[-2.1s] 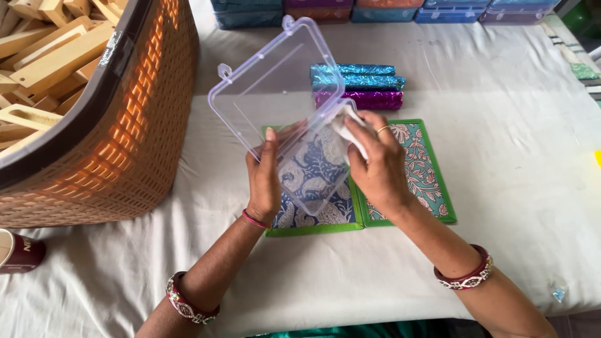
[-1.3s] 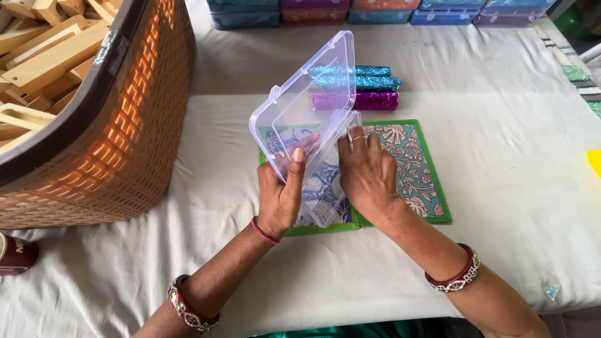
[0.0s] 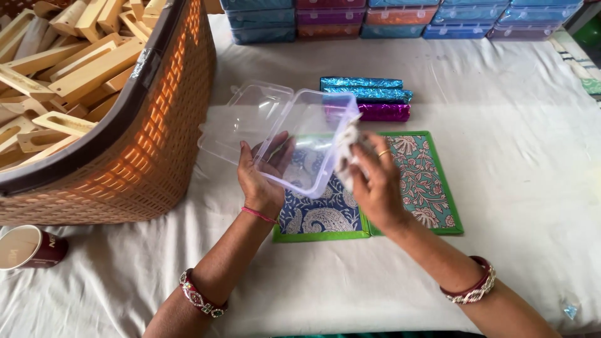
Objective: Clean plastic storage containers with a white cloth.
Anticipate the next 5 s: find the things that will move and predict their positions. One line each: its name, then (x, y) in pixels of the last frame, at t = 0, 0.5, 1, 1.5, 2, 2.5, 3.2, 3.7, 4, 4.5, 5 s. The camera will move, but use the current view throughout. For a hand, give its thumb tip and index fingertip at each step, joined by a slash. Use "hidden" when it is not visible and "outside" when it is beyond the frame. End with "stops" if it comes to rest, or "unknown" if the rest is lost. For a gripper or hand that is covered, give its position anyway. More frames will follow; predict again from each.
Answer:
clear plastic box with hinged lid: (293, 141) (286, 135) (322, 161) (348, 189) (315, 164) (299, 142) (315, 133) (326, 134) (333, 142) (313, 145) (337, 197)
white cloth: (347, 148) (308, 200) (369, 142) (320, 212) (365, 155) (374, 155) (344, 162) (330, 169) (391, 135) (405, 165) (354, 166)
left hand: (239, 144)/(272, 141) (231, 144)/(264, 137) (271, 134)/(304, 143) (305, 147)/(329, 132) (274, 136)/(295, 121) (250, 125)/(274, 114) (292, 162)/(292, 144) (301, 163)/(321, 158) (306, 159)/(332, 161) (290, 151)/(296, 139) (311, 210)/(311, 142)
right hand: (351, 162)/(348, 137) (317, 213)/(306, 201) (390, 143)/(380, 123) (340, 217)/(327, 202) (381, 154)/(366, 140) (365, 154)/(371, 127) (345, 190)/(333, 174) (324, 199)/(313, 197) (398, 143)/(390, 115) (432, 184)/(419, 168) (371, 161)/(353, 142)

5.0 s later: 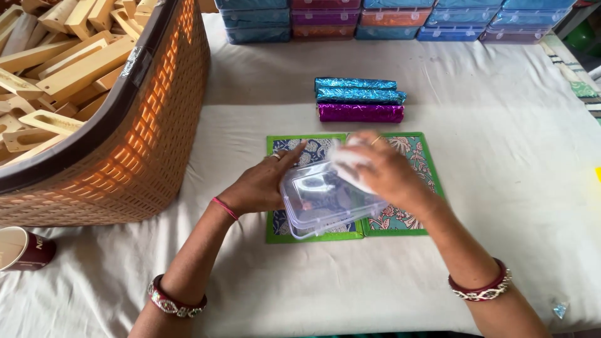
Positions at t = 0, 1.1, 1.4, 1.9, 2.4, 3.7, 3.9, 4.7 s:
clear plastic box with hinged lid: (331, 195) (334, 178) (336, 178) (340, 176) (333, 186) (326, 169) (329, 168) (350, 183)
white cloth: (347, 164) (325, 193) (367, 151) (285, 170) (369, 159) (376, 160) (342, 181) (345, 170)
left hand: (305, 208)/(305, 140) (300, 157)/(300, 140) (299, 156)/(300, 140) (308, 170)/(300, 139) (294, 183)/(304, 141) (295, 157)/(270, 140) (294, 154)/(273, 144) (341, 209)/(318, 136)
right hand: (364, 159)/(346, 140) (346, 213)/(324, 200) (378, 163)/(366, 150) (296, 200)/(278, 179) (380, 179)/(361, 167) (370, 180)/(370, 163) (335, 199)/(337, 189) (357, 194)/(338, 186)

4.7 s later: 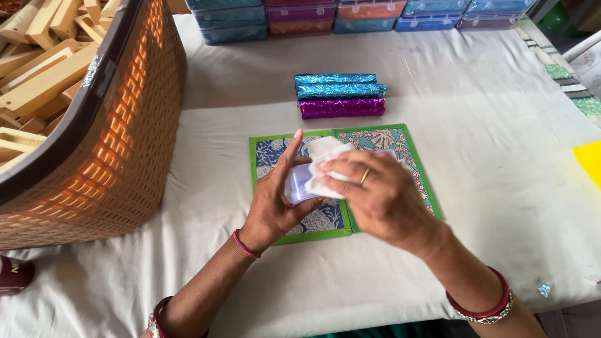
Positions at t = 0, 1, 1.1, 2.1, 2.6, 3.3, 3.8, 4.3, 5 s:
clear plastic box with hinged lid: (333, 177) (342, 170) (335, 166) (321, 146) (294, 125) (319, 139) (324, 142) (315, 131) (321, 172)
white cloth: (327, 164) (399, 145) (402, 138) (351, 153) (305, 191) (354, 159) (365, 140) (311, 205) (360, 145)
left hand: (327, 204)/(298, 131) (322, 197)/(298, 133) (312, 186)/(283, 129) (283, 158)/(300, 163) (268, 155)/(289, 156) (281, 162)/(307, 171) (297, 178)/(322, 183) (271, 152)/(292, 142) (292, 166)/(275, 133)
right hand: (340, 188)/(321, 181) (407, 149)/(386, 137) (415, 142)/(394, 122) (352, 163)/(351, 127) (312, 207)/(294, 180) (360, 166)/(360, 140) (368, 152)/(360, 119) (317, 211)/(301, 185) (360, 150)/(366, 118)

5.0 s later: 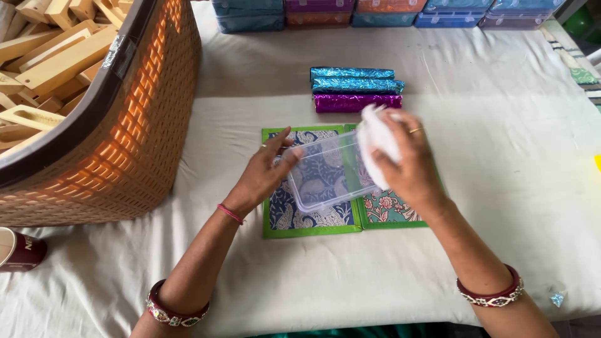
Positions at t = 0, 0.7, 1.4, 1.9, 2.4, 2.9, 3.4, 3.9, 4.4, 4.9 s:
clear plastic box with hinged lid: (333, 169) (323, 158) (325, 158) (321, 160) (329, 157) (325, 159) (328, 159) (328, 159) (334, 160) (333, 162)
white cloth: (376, 144) (317, 128) (324, 170) (319, 130) (292, 167) (355, 137) (293, 133) (346, 168) (391, 158) (388, 159)
left hand: (305, 162)/(288, 128) (303, 199)/(265, 118) (299, 200)/(265, 118) (298, 201)/(274, 126) (297, 200)/(270, 122) (300, 202)/(277, 125) (298, 203)/(274, 125) (300, 202)/(279, 126) (314, 210)/(296, 134) (318, 183)/(294, 139)
right hand: (375, 149)/(383, 117) (325, 151)/(317, 127) (351, 190)/(327, 181) (333, 142)/(325, 134) (311, 192)/(291, 176) (375, 153)/(357, 148) (304, 150)/(293, 143) (369, 184)/(347, 178) (391, 166)/(382, 140) (367, 196)/(372, 141)

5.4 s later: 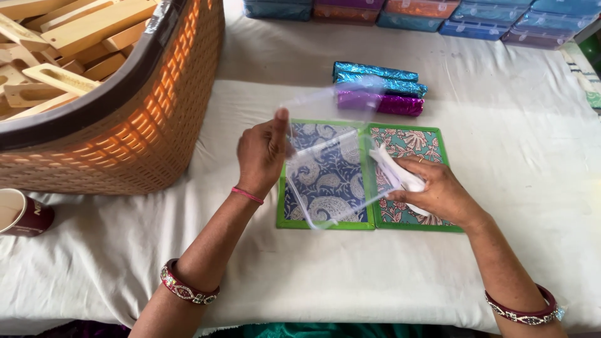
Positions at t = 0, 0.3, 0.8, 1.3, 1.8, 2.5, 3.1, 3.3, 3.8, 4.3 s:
clear plastic box with hinged lid: (336, 150) (326, 149) (323, 154) (324, 155) (326, 152) (335, 145) (329, 151) (329, 152) (333, 145) (334, 152)
white cloth: (399, 177) (432, 158) (305, 100) (343, 94) (348, 128) (295, 143) (359, 119) (354, 109) (297, 149) (335, 100)
left hand: (282, 115)/(294, 141) (263, 106)/(289, 99) (257, 106)/(294, 102) (262, 116)/(298, 103) (263, 115)/(301, 103) (269, 115)/(306, 105) (264, 118)/(302, 103) (266, 118)/(303, 105) (265, 114)/(301, 102) (278, 121)/(311, 107)
right hand: (388, 200)/(391, 159) (426, 163)/(425, 146) (294, 137)/(298, 103) (348, 114)/(340, 88) (351, 118)/(352, 95) (302, 166)/(291, 143) (364, 125)/(354, 120) (360, 124)/(351, 114) (298, 178)/(291, 165) (333, 131)/(326, 107)

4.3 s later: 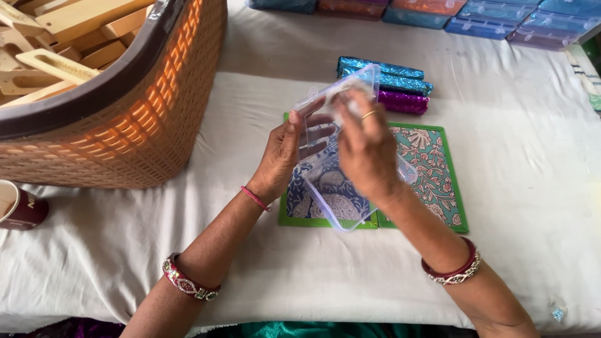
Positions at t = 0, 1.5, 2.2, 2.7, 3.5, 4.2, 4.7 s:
clear plastic box with hinged lid: (346, 148) (338, 149) (326, 112) (337, 128) (331, 124) (362, 137) (364, 143)
white cloth: (347, 96) (388, 153) (355, 158) (336, 161) (340, 152) (338, 211) (340, 192)
left hand: (291, 115)/(322, 102) (312, 127)/(323, 114) (295, 111)/(307, 99) (324, 132)/(328, 104) (311, 126)/(318, 120) (339, 166)/(342, 122) (347, 167)/(348, 127)
right hand: (344, 127)/(338, 102) (382, 143)/(363, 132) (318, 171)/(289, 156) (341, 144)/(344, 124) (339, 139)/(334, 117) (332, 198)/(320, 184) (346, 150)/(353, 130)

